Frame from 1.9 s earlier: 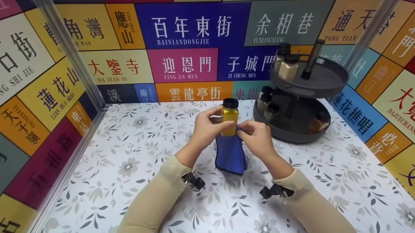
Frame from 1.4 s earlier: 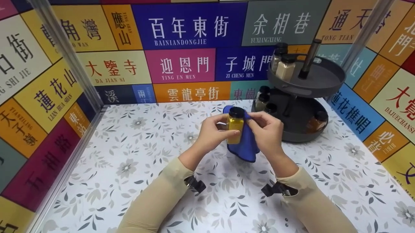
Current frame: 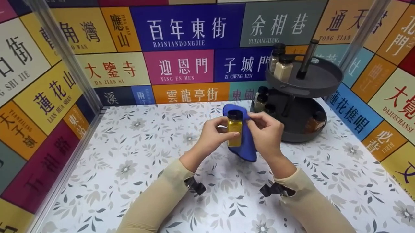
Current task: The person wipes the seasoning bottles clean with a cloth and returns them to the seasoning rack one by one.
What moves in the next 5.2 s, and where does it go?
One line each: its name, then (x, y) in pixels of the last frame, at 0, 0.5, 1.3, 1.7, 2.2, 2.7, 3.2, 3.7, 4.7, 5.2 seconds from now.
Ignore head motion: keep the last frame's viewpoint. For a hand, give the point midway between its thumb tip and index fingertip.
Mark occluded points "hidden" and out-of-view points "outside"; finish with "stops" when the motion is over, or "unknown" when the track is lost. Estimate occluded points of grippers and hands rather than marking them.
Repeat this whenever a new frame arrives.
yellow seasoning bottle with black cap: (235, 129) (229, 125) (232, 126) (232, 126) (223, 119) (234, 128) (225, 120) (220, 115) (222, 117) (233, 127)
blue cloth: (244, 137) (237, 144) (241, 142) (239, 136) (230, 153) (244, 140) (234, 148) (227, 153) (231, 151) (245, 144)
left hand: (241, 124) (236, 120) (238, 120) (238, 120) (230, 112) (240, 123) (232, 115) (226, 109) (229, 112) (239, 123)
right hand: (250, 114) (243, 119) (247, 117) (246, 118) (238, 129) (249, 116) (240, 124) (234, 130) (237, 127) (250, 116)

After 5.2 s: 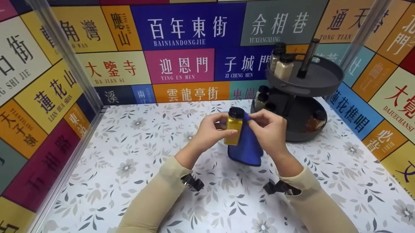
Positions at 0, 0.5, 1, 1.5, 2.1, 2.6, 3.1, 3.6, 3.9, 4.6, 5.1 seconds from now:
yellow seasoning bottle with black cap: (234, 126) (229, 122) (230, 124) (221, 117) (231, 128) (222, 117) (218, 114) (222, 118) (223, 118) (218, 114) (222, 117)
blue cloth: (246, 143) (236, 148) (241, 139) (231, 151) (244, 144) (239, 142) (234, 149) (245, 142) (240, 143) (235, 148) (239, 142)
left hand: (240, 122) (235, 117) (236, 120) (228, 112) (238, 122) (226, 110) (223, 109) (227, 113) (227, 113) (222, 108) (227, 112)
right hand: (251, 115) (244, 121) (246, 118) (236, 128) (246, 119) (247, 117) (243, 123) (252, 115) (249, 116) (244, 121) (249, 116)

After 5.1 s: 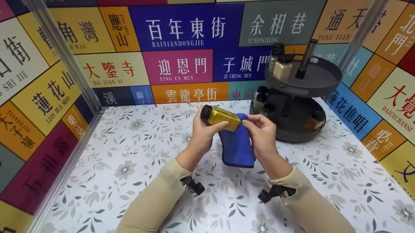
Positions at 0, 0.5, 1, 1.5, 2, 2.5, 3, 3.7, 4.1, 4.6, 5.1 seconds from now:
blue cloth: (237, 143) (232, 147) (237, 145) (235, 144) (232, 149) (236, 143) (231, 149) (239, 142) (235, 147) (239, 141) (233, 145)
right hand: (247, 116) (241, 121) (246, 118) (244, 119) (242, 122) (247, 117) (240, 123) (248, 116) (243, 120) (249, 115) (243, 119)

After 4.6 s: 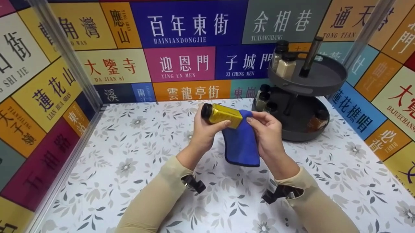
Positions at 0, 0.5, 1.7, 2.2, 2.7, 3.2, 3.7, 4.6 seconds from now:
yellow seasoning bottle with black cap: (222, 115) (222, 115) (218, 112) (223, 117) (218, 112) (227, 123) (231, 128) (234, 129)
blue cloth: (241, 140) (235, 143) (231, 147) (239, 142) (237, 145) (247, 142) stops
left hand: (227, 111) (227, 110) (223, 107) (229, 111) (223, 108) (234, 120) (239, 125) (241, 126)
right hand: (252, 113) (245, 117) (242, 121) (248, 116) (245, 119) (245, 117) stops

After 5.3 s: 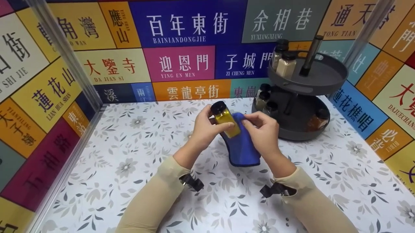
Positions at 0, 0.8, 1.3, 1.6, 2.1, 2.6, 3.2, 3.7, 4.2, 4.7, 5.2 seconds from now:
yellow seasoning bottle with black cap: (225, 119) (219, 113) (221, 116) (218, 112) (221, 114) (220, 113) (223, 116) (218, 112) (222, 116) (218, 112) (223, 117)
blue cloth: (242, 143) (234, 146) (238, 137) (228, 148) (242, 142) (231, 147) (238, 137) (232, 148) (240, 139) (237, 149) (240, 139)
left hand: (232, 113) (223, 106) (227, 110) (221, 104) (226, 108) (225, 106) (228, 109) (222, 105) (227, 109) (223, 105) (228, 110)
right hand: (247, 115) (245, 119) (246, 116) (239, 122) (250, 115) (242, 120) (249, 115) (242, 121) (247, 116) (246, 121) (247, 117)

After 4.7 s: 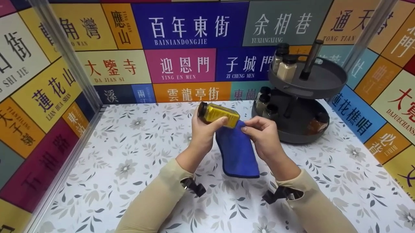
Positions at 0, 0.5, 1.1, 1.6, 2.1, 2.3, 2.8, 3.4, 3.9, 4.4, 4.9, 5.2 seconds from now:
blue cloth: (237, 151) (241, 142) (241, 149) (237, 146) (238, 150) (241, 145) (233, 151) (240, 144) (242, 149) (235, 150) (243, 147) (239, 145)

